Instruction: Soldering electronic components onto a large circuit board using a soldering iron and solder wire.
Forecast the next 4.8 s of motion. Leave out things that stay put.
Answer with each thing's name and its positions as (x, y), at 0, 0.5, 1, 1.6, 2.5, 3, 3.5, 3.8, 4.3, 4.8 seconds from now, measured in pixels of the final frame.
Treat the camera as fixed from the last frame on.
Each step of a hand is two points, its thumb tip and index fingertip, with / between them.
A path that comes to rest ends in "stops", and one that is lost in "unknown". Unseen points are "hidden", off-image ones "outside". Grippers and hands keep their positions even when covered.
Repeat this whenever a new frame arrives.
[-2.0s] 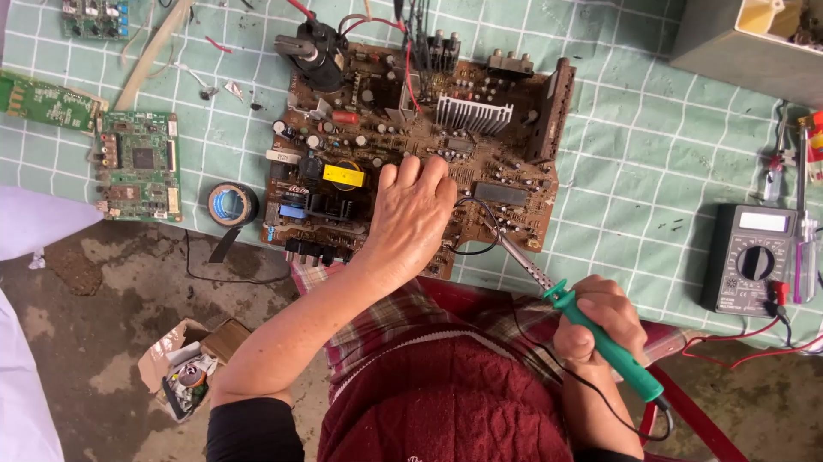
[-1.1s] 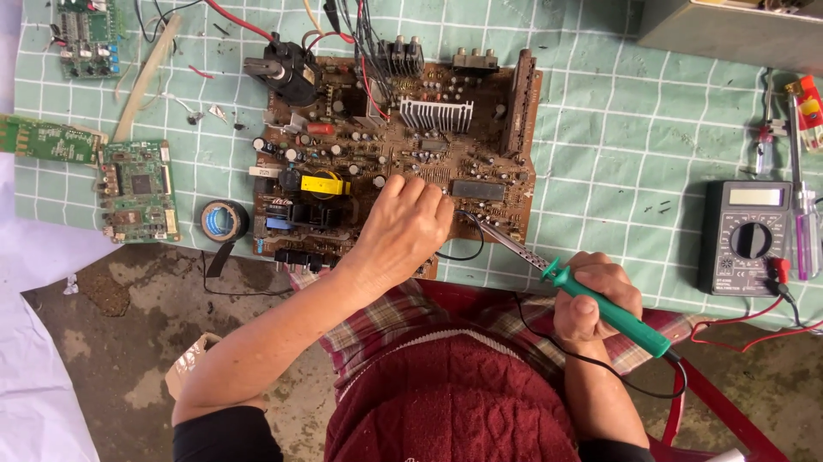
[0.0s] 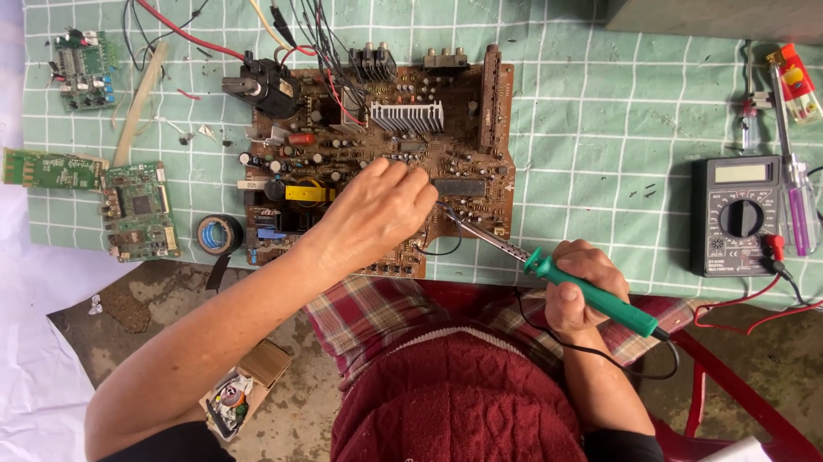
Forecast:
green-handled soldering iron: (550, 271) (528, 266) (521, 264) (518, 253) (536, 206) (537, 200) (545, 192) (542, 198) (541, 199) (534, 202)
left hand: (415, 198)/(409, 204) (399, 202)/(405, 199) (412, 205)/(420, 200) (407, 207)/(406, 200) (397, 210)/(403, 203) (390, 213)/(402, 205) (397, 215)/(407, 205) (408, 215)/(409, 209) stops
right hand: (569, 286)/(566, 270) (538, 279)/(538, 265) (529, 279)/(530, 262) (525, 264)/(524, 249) (560, 193)/(551, 193) (560, 186)/(550, 188) (573, 174)/(558, 181) (567, 181)/(556, 186) (567, 184)/(556, 189) (553, 181)/(543, 189)

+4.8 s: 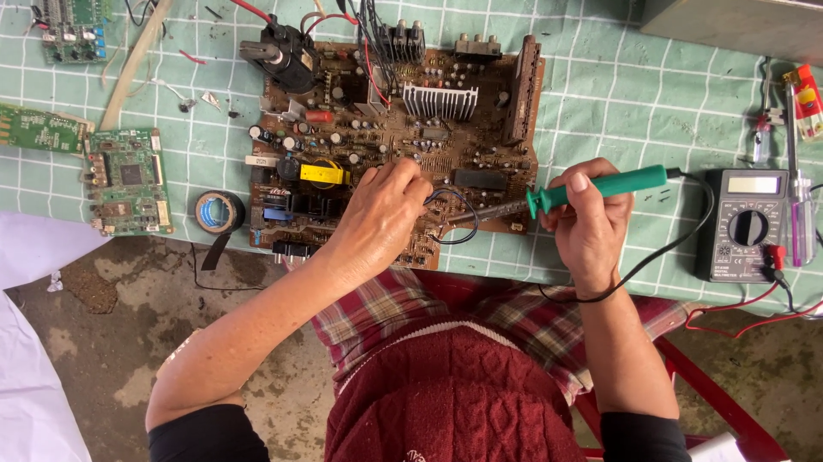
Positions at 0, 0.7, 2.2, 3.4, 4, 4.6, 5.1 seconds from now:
green-handled soldering iron: (554, 198) (561, 195) (564, 217) (588, 214) (590, 214) (569, 229) (569, 243)
thin black and blue wire with connector: (473, 212) (473, 211) (473, 247) (462, 264) (479, 251) (464, 271) (443, 248)
left hand: (418, 207)/(420, 199) (419, 209)/(419, 201) (439, 261)/(444, 247) (447, 289)/(422, 286) (441, 265)/(445, 263) (432, 302)/(427, 297) (414, 280)/(402, 266)
right hand: (576, 177)/(563, 184) (587, 180)/(576, 186) (589, 199)/(579, 205) (621, 194)/(607, 205) (623, 195)/(612, 204) (593, 208)/(582, 219) (595, 227)/(584, 236)

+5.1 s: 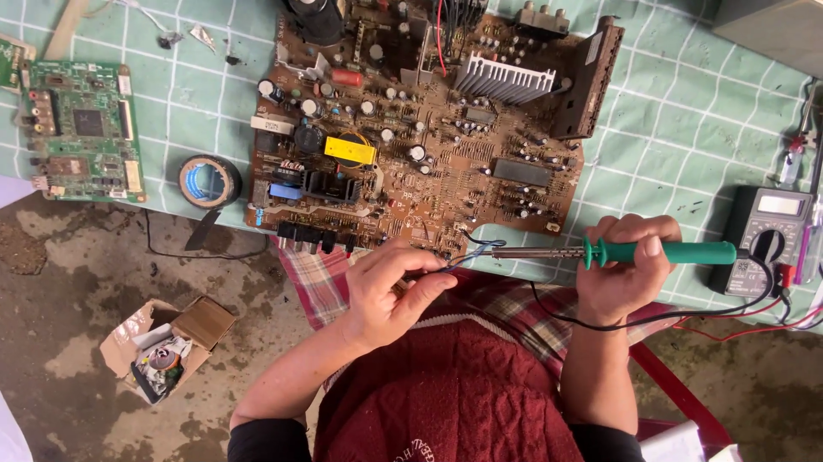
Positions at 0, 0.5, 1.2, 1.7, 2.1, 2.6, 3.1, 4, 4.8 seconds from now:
green-handled soldering iron: (610, 252) (610, 250) (607, 247) (606, 248) (603, 250) (599, 252) (597, 257) (574, 263) (562, 199)
thin black and blue wire with connector: (486, 249) (508, 234) (496, 198) stops
left hand: (452, 282)/(438, 265) (453, 205)/(462, 186) (425, 233)/(462, 226) (413, 244)/(432, 254) (415, 294)/(424, 288) (429, 285)/(428, 287) (435, 281)/(433, 266) (448, 264)/(442, 250) (446, 262)/(432, 246)
right hand: (645, 239)/(625, 245) (648, 237)/(626, 244) (647, 235)/(627, 237) (646, 235)/(626, 239) (643, 236)/(622, 243) (633, 236)/(619, 242) (617, 243)/(613, 246) (588, 250)/(588, 253) (553, 183)/(551, 187)

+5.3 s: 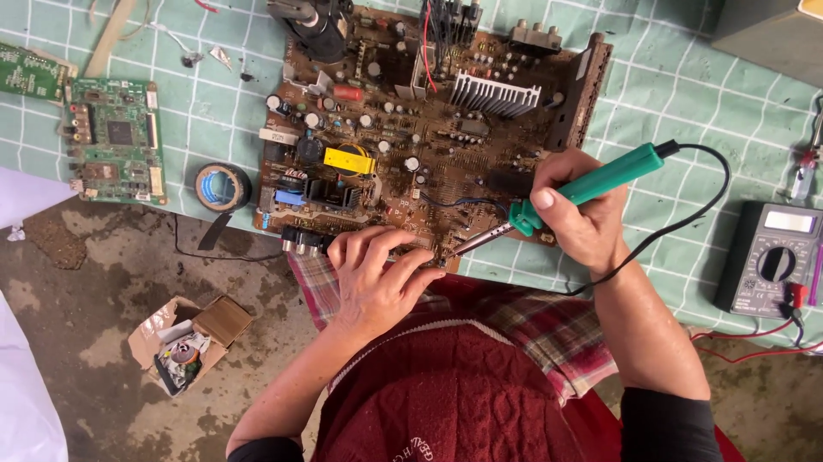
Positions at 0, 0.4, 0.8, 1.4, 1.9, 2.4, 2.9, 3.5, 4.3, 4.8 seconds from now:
green-handled soldering iron: (547, 207) (550, 206) (550, 203) (532, 205) (528, 205) (525, 212) (491, 210) (499, 192) stops
left hand: (445, 274)/(428, 255) (440, 273)/(424, 255) (415, 292)/(414, 290) (411, 265)/(410, 274) (413, 268)/(401, 291) (413, 266)/(417, 277) (413, 263)/(400, 292) (414, 265)/(410, 287) (365, 260)/(375, 263) (368, 259)/(377, 262)
right hand: (538, 187)/(535, 194) (554, 200)/(540, 180) (567, 198)/(548, 183) (547, 202)/(533, 187) (546, 203)/(538, 185) (533, 217)/(529, 197) (499, 216)/(488, 192) (511, 183)/(501, 167) stops

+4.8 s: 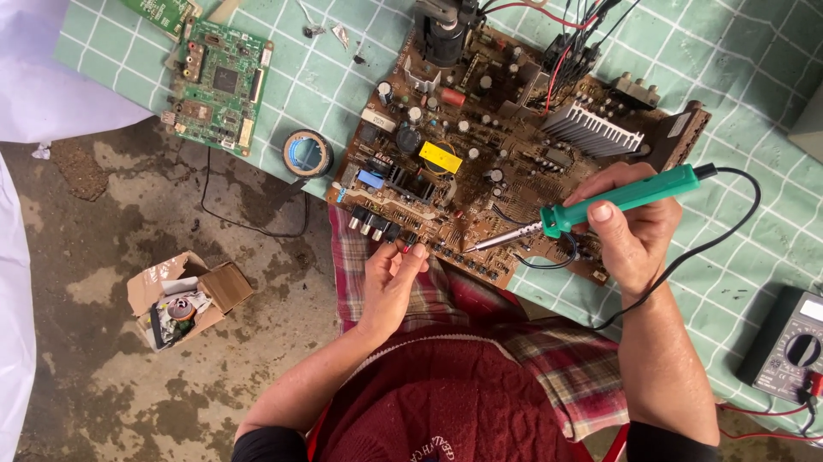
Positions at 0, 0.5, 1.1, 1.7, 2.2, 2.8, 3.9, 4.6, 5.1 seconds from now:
green-handled soldering iron: (574, 214) (576, 213) (573, 211) (573, 206) (575, 205) (576, 203) (568, 201) (536, 210) (535, 209)
left hand: (418, 253)/(424, 258) (414, 258)/(417, 269) (412, 261)/(401, 260) (409, 241)/(414, 228) (408, 239)/(414, 230) (393, 238)/(396, 220) (401, 244)/(392, 213) (402, 238)/(397, 216) (402, 236)/(397, 215)
right hand: (597, 206)/(583, 195) (598, 204)/(588, 197) (593, 198)/(587, 194) (595, 192)/(588, 184) (598, 193)/(589, 184) (599, 192)/(589, 183) (623, 194)/(587, 183) (577, 210)/(553, 188) (571, 214)/(550, 191)

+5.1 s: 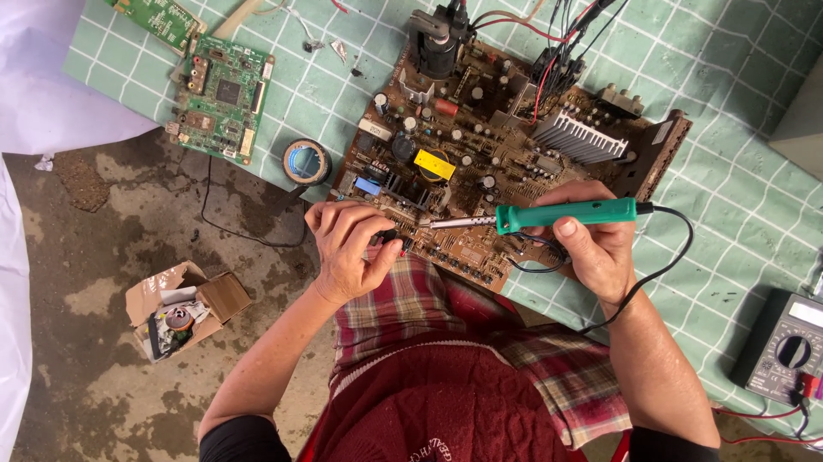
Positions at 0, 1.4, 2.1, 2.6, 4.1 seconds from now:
green-handled soldering iron: (529, 217) (529, 214) (527, 214) (551, 207) (542, 233)
right hand: (563, 222)/(542, 200) (563, 211)/(552, 191) (552, 218)/(543, 197) (596, 210)/(574, 188) (570, 240)/(564, 221)

